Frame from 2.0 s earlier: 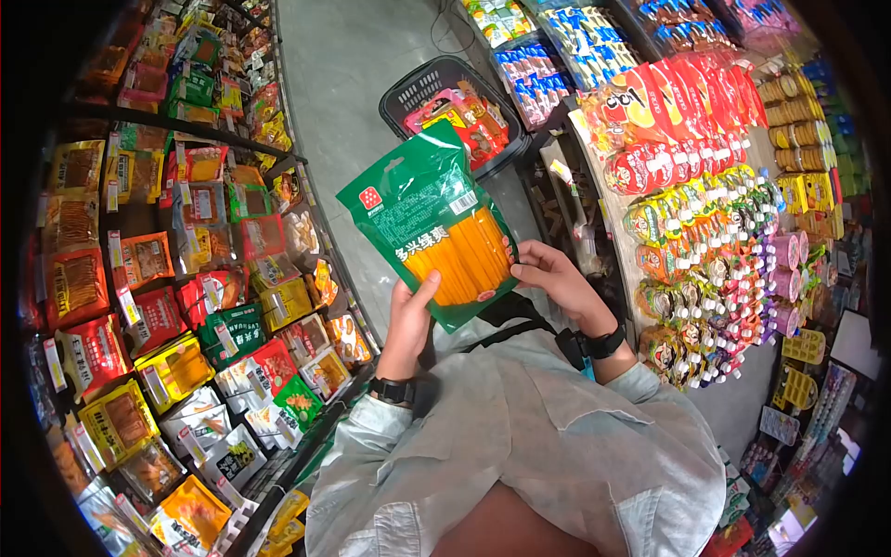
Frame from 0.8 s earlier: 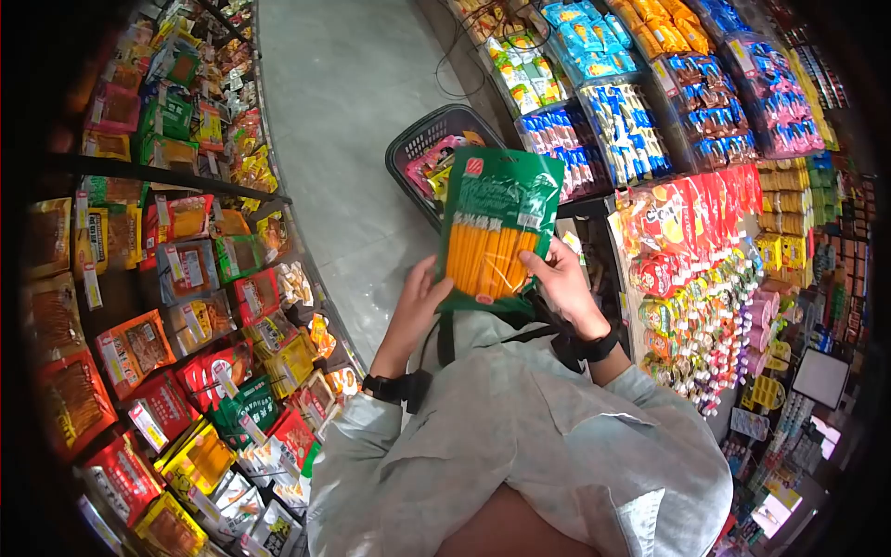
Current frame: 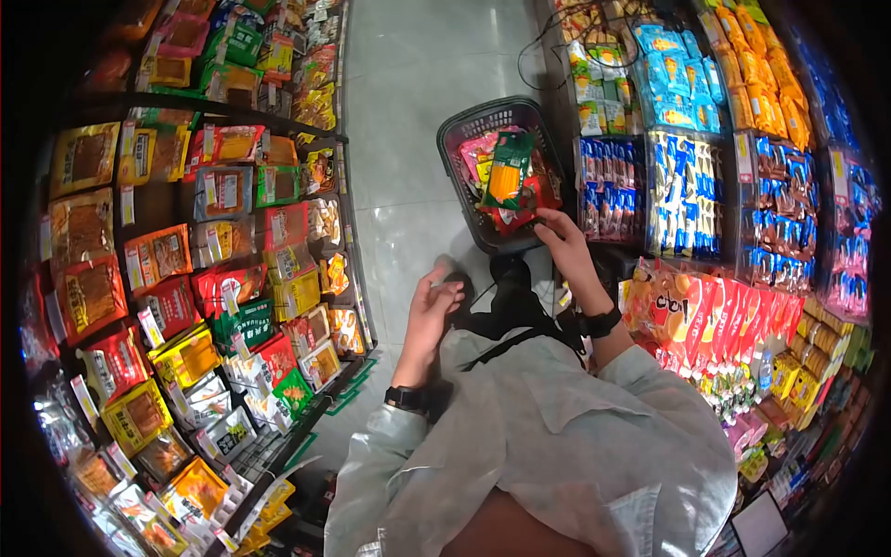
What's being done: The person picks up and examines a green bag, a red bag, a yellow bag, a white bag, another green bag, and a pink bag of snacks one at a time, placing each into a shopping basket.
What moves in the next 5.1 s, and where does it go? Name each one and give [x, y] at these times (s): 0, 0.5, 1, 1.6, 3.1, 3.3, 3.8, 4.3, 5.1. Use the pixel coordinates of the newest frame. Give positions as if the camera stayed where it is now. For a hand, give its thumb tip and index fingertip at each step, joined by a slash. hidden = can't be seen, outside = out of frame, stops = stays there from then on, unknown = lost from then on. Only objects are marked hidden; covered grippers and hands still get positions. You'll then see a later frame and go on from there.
left hand: [452, 291]/[447, 270] [381, 329]/[385, 314] [319, 381]/[321, 375] [321, 388]/[323, 381] [238, 329]/[240, 321] [192, 347]/[189, 338] [100, 334]/[98, 337] [107, 314]/[106, 323] [98, 338]/[96, 336]
right hand: [537, 229]/[539, 215] [441, 262]/[437, 255] [335, 309]/[345, 324] [276, 302]/[296, 320] [210, 251]/[226, 268] [172, 272]/[185, 280] [101, 277]/[92, 266] [98, 267]/[87, 253] [102, 281]/[98, 276]

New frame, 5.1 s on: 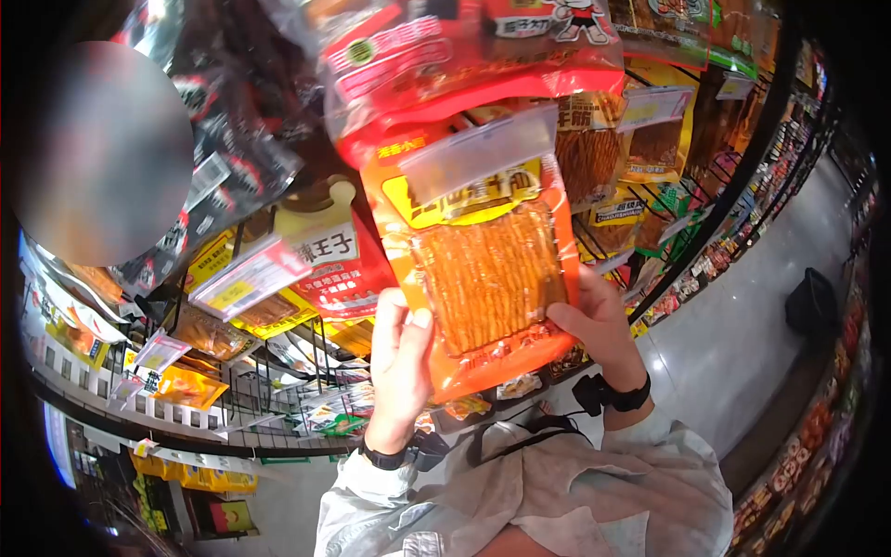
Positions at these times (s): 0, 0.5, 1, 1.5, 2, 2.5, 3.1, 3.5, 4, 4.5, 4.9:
red-orange snack bag with yellow label: [477, 258] [542, 373] [567, 498] outside outside [519, 540] outside outside outside outside outside
left hand: [429, 315]/[424, 293] [442, 477]/[448, 429] [503, 548]/[521, 525] outside outside outside outside outside outside outside outside
right hand: [550, 314]/[542, 271] [537, 495]/[569, 444] outside outside outside outside outside outside outside outside outside

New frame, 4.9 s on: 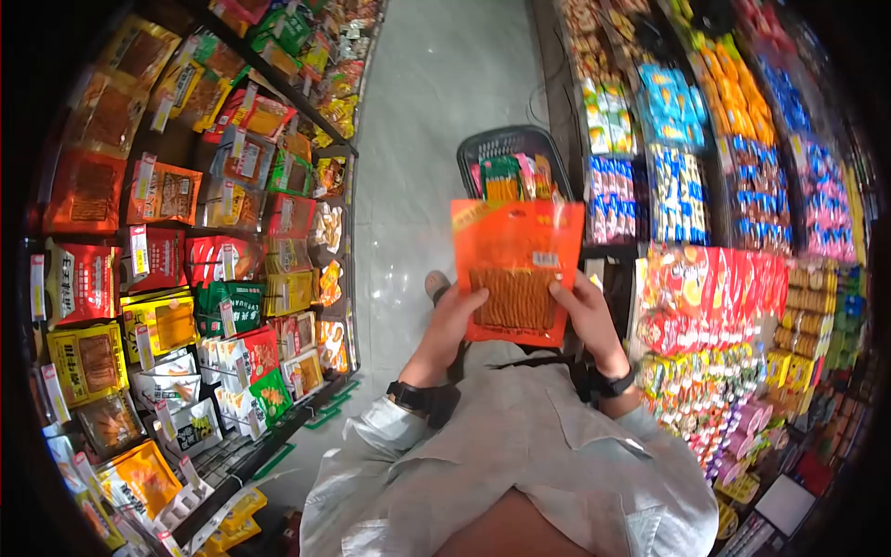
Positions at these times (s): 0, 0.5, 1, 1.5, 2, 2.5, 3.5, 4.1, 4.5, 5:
red-orange snack bag with yellow label: [515, 272] [515, 268] [515, 207] [505, 204] stops
yellow Chaojishuang snack bag: [195, 95] [195, 95] [195, 95] [195, 95] [195, 95] [195, 95] [195, 95] [194, 96] [186, 93] [222, 62]
left hand: [484, 293]/[492, 275] [431, 240]/[446, 230] [470, 201]/[478, 199] [456, 201]/[464, 200] [356, 234]/[365, 235] [269, 277]/[274, 272] [220, 106]/[219, 106] [199, 103]/[195, 112] [200, 98]/[196, 101] [223, 74]/[221, 78]
right hand: [554, 288]/[546, 271] [502, 268]/[495, 260] [558, 160]/[545, 160] [507, 170]/[500, 171] [395, 205]/[392, 201] [323, 168]/[324, 190] [302, 34]/[303, 51] [262, 41]/[264, 45] [246, 51]/[250, 55] [252, 46]/[249, 55]

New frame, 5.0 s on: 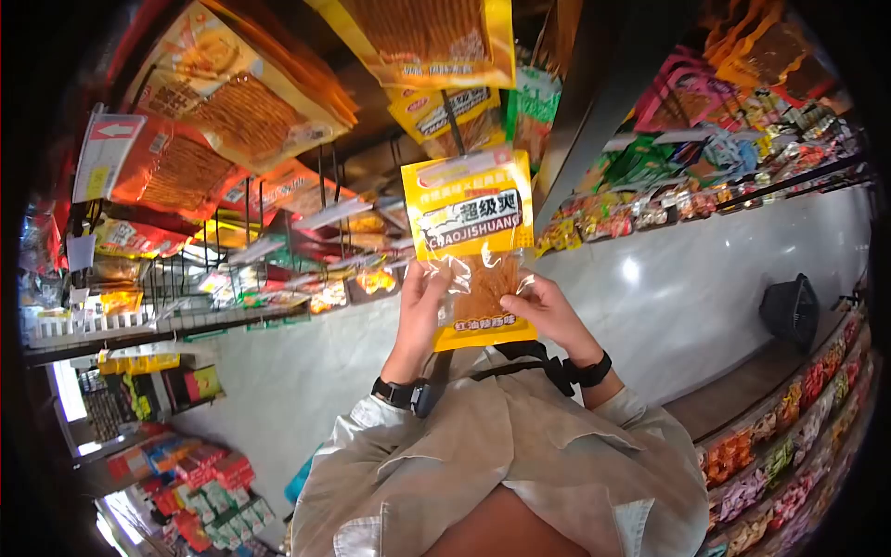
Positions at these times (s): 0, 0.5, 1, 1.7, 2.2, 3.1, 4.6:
yellow Chaojishuang snack bag: [473, 248] [447, 301] [315, 351] [267, 333] [306, 305] [313, 371] outside
left hand: [444, 273]/[443, 263] [443, 339]/[438, 310] [309, 381]/[307, 362] [268, 365]/[268, 346] [302, 344]/[311, 327] [290, 394]/[301, 386] [381, 544]/[398, 540]
right hand: [505, 302]/[501, 283] [475, 342]/[472, 326] [322, 369]/[323, 355] [271, 338]/[269, 327] [311, 313]/[311, 303] [308, 404]/[320, 399] outside

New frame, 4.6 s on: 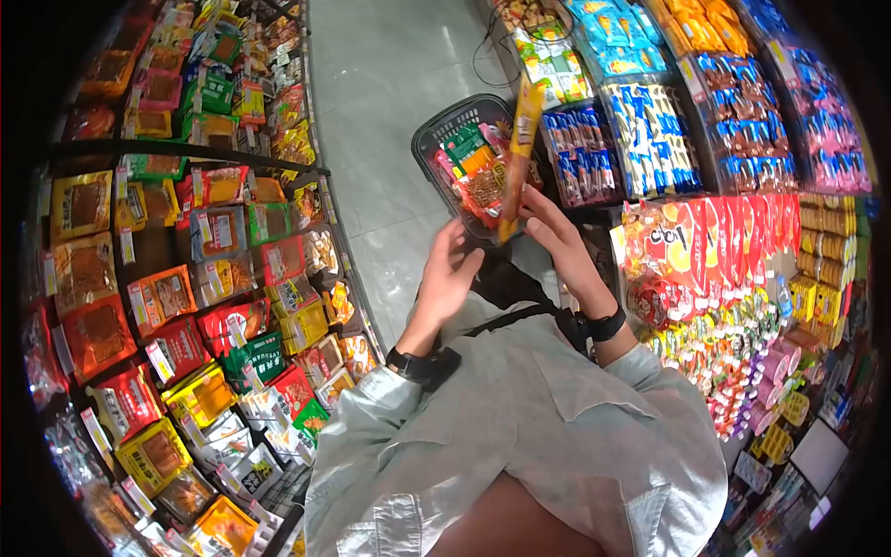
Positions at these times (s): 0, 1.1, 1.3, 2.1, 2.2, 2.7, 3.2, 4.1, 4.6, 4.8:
yellow Chaojishuang snack bag: [519, 156] [516, 195] stops
yellow Chaojishuang snack bag: hidden hidden hidden [132, 206] [132, 206] [129, 204] [146, 192] [202, 157] [285, 183] [274, 207]
left hand: [478, 255]/[462, 222] [295, 304]/[296, 296] [286, 299]/[287, 292] [161, 210]/[159, 214] [154, 209]/[151, 219] [142, 207]/[142, 208] [147, 210]/[149, 208] [218, 197]/[220, 185] [304, 243]/[305, 232] [300, 258]/[294, 242]
right hand: [532, 221]/[528, 190] [275, 268]/[274, 267] [260, 265]/[260, 264] [205, 131]/[205, 134] [208, 117]/[209, 120] [224, 94]/[225, 98] [168, 175]/[171, 176] [228, 171]/[231, 159] [315, 205]/[316, 198] [295, 233]/[292, 222]

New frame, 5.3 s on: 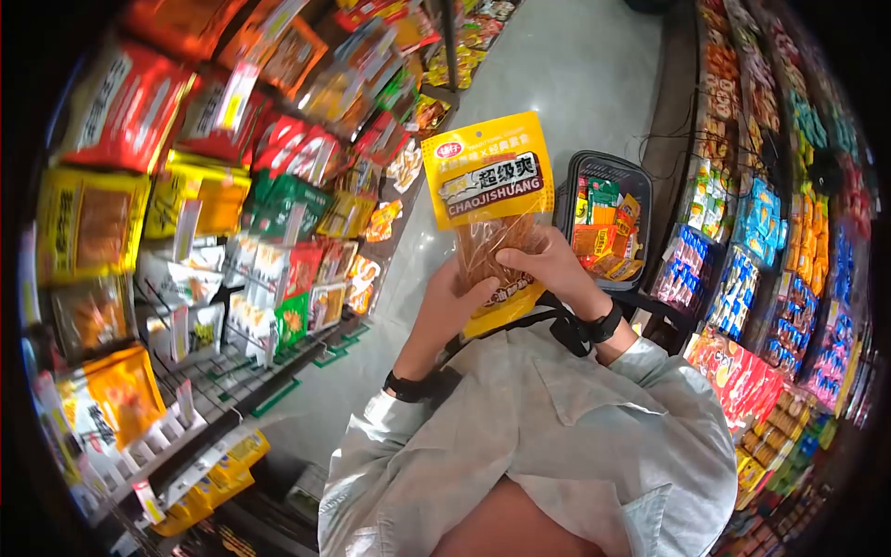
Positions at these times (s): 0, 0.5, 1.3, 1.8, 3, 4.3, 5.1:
yellow Chaojishuang snack bag: [493, 223] [492, 315] [671, 358] [678, 359] [633, 278] [747, 231] [602, 170]
left hand: [494, 286]/[488, 253] [484, 358]/[486, 326] [628, 390]/[630, 374] [640, 391]/[639, 372] [593, 319]/[595, 291] [713, 226]/[709, 227] [391, 212]/[399, 211]
right hand: [502, 253]/[494, 239] [507, 352]/[508, 329] [635, 398]/[635, 378] [646, 394]/[640, 378] [610, 327]/[609, 310] [723, 265]/[736, 250] [533, 178]/[530, 171]

